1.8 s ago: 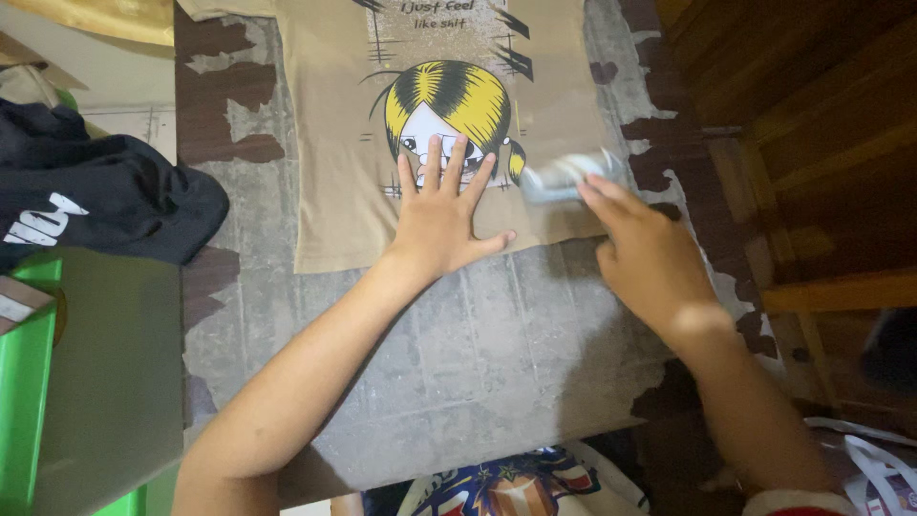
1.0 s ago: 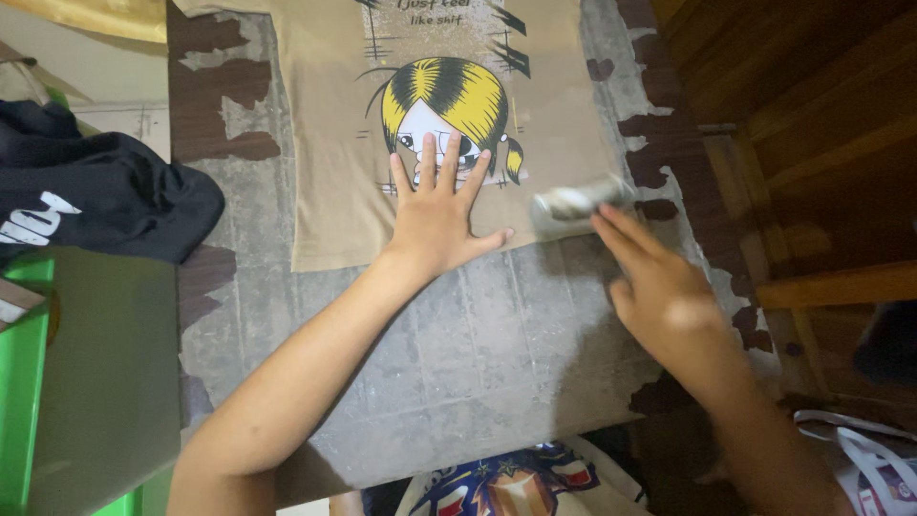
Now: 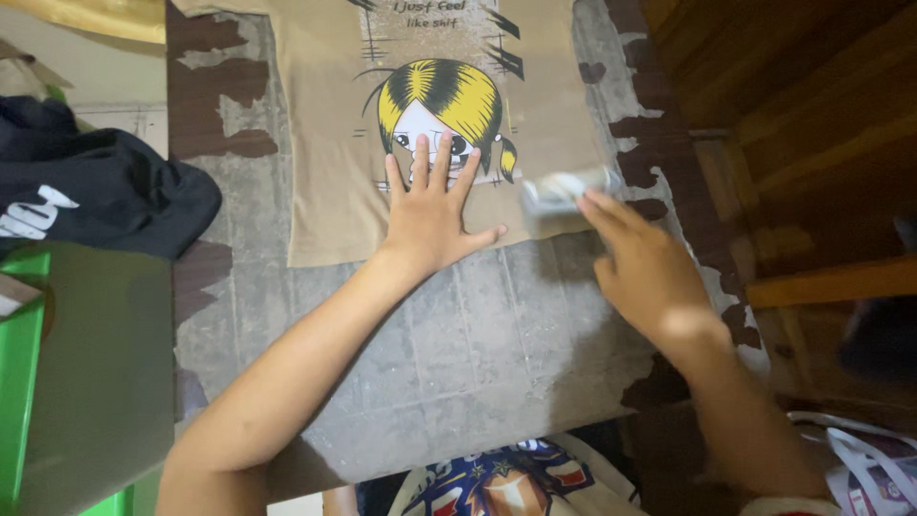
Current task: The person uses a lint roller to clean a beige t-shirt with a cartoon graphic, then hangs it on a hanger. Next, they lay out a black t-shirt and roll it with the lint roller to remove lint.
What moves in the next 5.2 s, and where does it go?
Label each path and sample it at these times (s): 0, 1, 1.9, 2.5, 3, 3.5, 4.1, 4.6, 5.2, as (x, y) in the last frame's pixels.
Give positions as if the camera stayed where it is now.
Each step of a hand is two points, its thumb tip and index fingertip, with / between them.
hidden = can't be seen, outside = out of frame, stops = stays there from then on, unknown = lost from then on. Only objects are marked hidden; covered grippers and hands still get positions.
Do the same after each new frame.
grey lint roller: (573, 198) (427, 178) (473, 237) (508, 212) (476, 156) (485, 177) (436, 220) (439, 178) (402, 165)
left hand: (502, 233)/(474, 148) (389, 245)/(336, 165) (382, 256)/(335, 172) (382, 241)/(346, 159) (399, 242)/(373, 176) (484, 215)/(475, 198) (416, 294)/(425, 223) (439, 251)/(426, 175) (404, 219)/(392, 162)
right hand: (608, 263)/(586, 198) (466, 244)/(435, 185) (521, 301)/(483, 238) (536, 287)/(520, 226) (493, 232)/(480, 169) (493, 243)/(486, 184) (510, 215)/(504, 168) stops

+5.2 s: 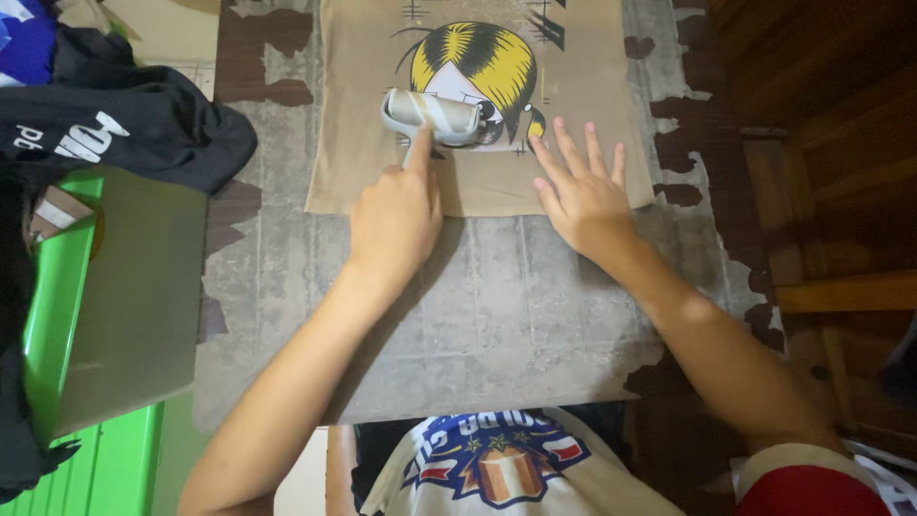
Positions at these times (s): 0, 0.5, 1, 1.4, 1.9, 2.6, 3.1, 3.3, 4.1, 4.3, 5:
grey lint roller: (430, 125) (424, 142) (416, 193) (427, 109) (407, 160) (385, 194) (350, 178) (350, 176) (360, 164) (360, 139) (410, 120)
left hand: (430, 180)/(420, 121) (420, 207)/(416, 143) (409, 271)/(404, 198) (419, 171)/(417, 105) (404, 220)/(396, 161) (385, 248)/(377, 195) (364, 245)/(347, 184) (364, 235)/(350, 178) (365, 218)/(353, 159) (370, 189)/(354, 131) (420, 165)/(403, 111)

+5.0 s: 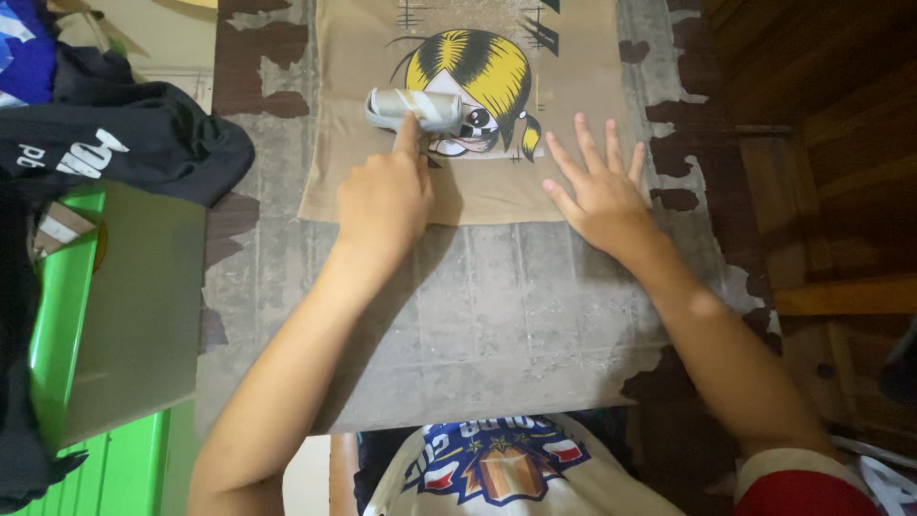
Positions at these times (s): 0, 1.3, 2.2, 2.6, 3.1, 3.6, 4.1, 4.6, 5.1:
grey lint roller: (413, 116) (469, 157) (664, 51) (658, 25) (734, 27) stops
beige t-shirt with cartoon graphic: (467, 54) (467, 54) (467, 54) (450, 28) (467, 24) (469, 76) (494, 91) stops
left hand: (422, 161)/(406, 108) (461, 231)/(447, 158) (378, 115)/(360, 64) (329, 155)/(309, 120) (330, 163)/(321, 125) (323, 245)/(314, 204) (364, 174)/(340, 129) (634, 151)/(663, 71) outside
right hand: (547, 189)/(549, 137) (560, 177)/(571, 113) (678, 65)/(724, 29) (626, 112)/(673, 30) (612, 171)/(586, 142) (635, 252)/(604, 226) (635, 167)/(618, 125) (785, 149)/(828, 83) outside

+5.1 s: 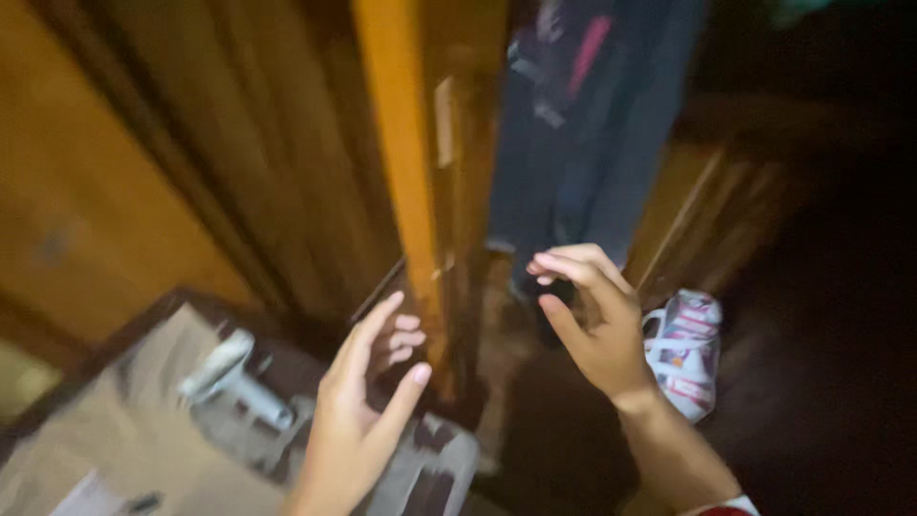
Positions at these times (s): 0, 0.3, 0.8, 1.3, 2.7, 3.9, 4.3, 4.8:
beige t-shirt with cartoon graphic: (122, 451) (122, 451) (122, 451) (122, 451) (122, 451) (122, 451) (122, 451) outside
light green plastic hanger: hidden outside outside outside outside (215, 338) (143, 378) (52, 392)
left hand: (421, 372)/(397, 301) (515, 313)/(504, 241) (671, 19)/outside (642, 9)/outside outside outside outside outside
right hand: (540, 296)/(539, 260) (620, 238)/(646, 178) (615, 92)/outside (648, 63)/outside outside (293, 288)/(278, 276) (208, 331)/(195, 323) (122, 344)/(98, 336)

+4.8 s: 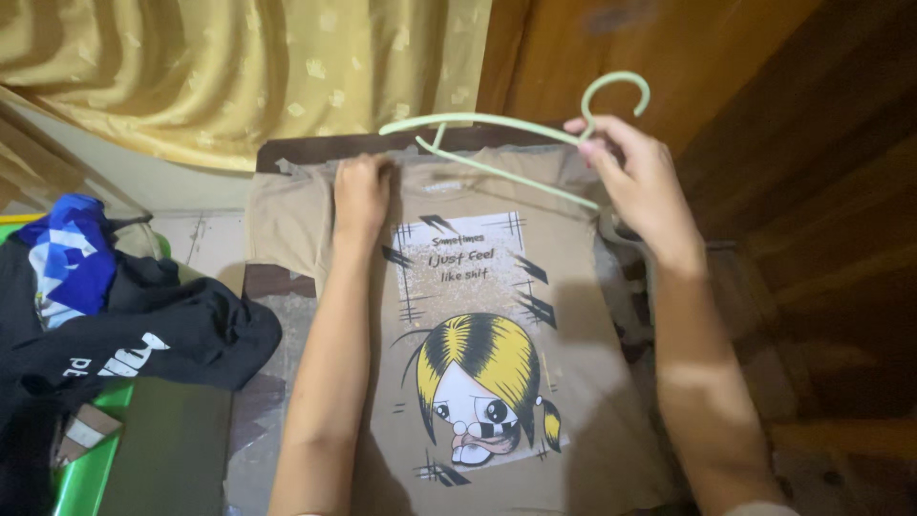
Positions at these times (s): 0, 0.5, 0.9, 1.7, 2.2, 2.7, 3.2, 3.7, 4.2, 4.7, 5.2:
beige t-shirt with cartoon graphic: (470, 324) (470, 330) (459, 314) (434, 300) (433, 295) (440, 285) (464, 303) (477, 300) (485, 289) (478, 293) (475, 299)
light green plastic hanger: (576, 155) (586, 155) (582, 147) (470, 166) (462, 159) (436, 139) (435, 136) (412, 152) (413, 148) (425, 150) (431, 155)
left hand: (386, 171)/(390, 162) (385, 170)/(392, 141) (388, 168)/(395, 138) (429, 188)/(440, 151) (420, 183)/(414, 161) (400, 171)/(377, 150) (400, 168)/(378, 150) (364, 193)/(388, 149) (349, 193)/(385, 148) (373, 197)/(403, 145) (392, 197)/(410, 148)
right hand: (586, 150)/(575, 131) (595, 146)/(585, 137) (591, 138)/(583, 132) (480, 165)/(474, 157) (466, 158)/(458, 152) (513, 170)/(499, 161) (463, 204)/(455, 203) (540, 156)/(542, 175) (553, 151)/(538, 160) (566, 153)/(545, 161) (548, 174)/(540, 147)

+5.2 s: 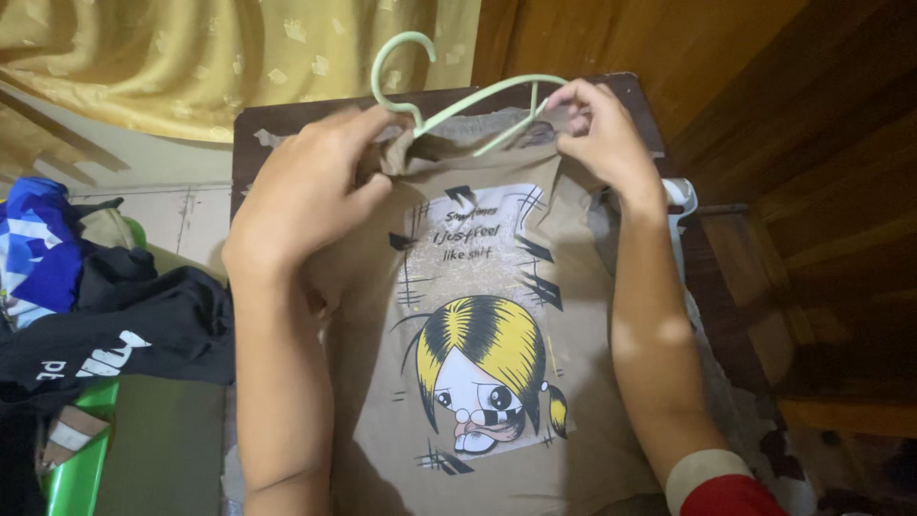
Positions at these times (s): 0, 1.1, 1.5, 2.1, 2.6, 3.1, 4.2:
beige t-shirt with cartoon graphic: (474, 304) (478, 304) (480, 301) (480, 300) (479, 305) (469, 310) (443, 305)
light green plastic hanger: (424, 129) (377, 139) (373, 139) (366, 140) (364, 140) (403, 140) (454, 99)
left hand: (379, 181)/(398, 123) (344, 170)/(361, 148) (340, 168)/(358, 154) (331, 167)/(356, 149) (333, 173)/(342, 157) (372, 162)/(384, 144) (318, 141)/(320, 103)
right hand: (561, 144)/(552, 113) (571, 111)/(551, 77) (586, 98)/(585, 53) (588, 98)/(592, 45) (579, 110)/(581, 60) (529, 175)/(499, 115) (468, 17)/(468, 21)

